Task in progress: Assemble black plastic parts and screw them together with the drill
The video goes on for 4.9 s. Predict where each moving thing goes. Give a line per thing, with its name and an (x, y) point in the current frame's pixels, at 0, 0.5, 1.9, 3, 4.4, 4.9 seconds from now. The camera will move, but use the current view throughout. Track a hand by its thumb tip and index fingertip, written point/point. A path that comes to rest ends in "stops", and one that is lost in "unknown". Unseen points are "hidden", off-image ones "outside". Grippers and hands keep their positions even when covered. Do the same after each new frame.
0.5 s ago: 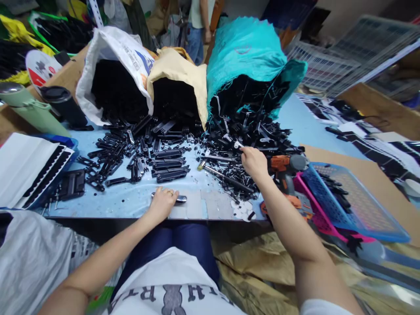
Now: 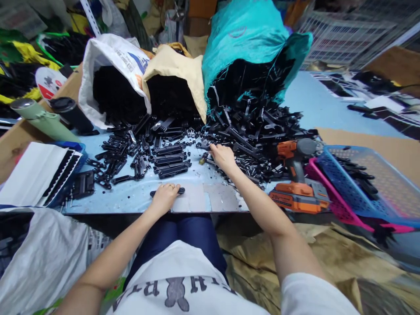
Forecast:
hinged black plastic piece: (169, 192) (168, 195) (174, 194) (171, 195) (189, 256) (174, 188)
forked black plastic strip: (205, 146) (193, 200) (205, 198) (201, 202) (212, 257) (185, 192)
left hand: (178, 194)/(180, 186) (187, 207)/(182, 189) (173, 168)/(173, 169) (162, 190)/(159, 186) (185, 233)/(185, 226) (183, 199)/(184, 186)
right hand: (210, 155)/(211, 152) (189, 203)/(194, 198) (214, 157)/(213, 154) (185, 197)/(181, 191) (214, 243)/(211, 236) (181, 151)/(178, 149)

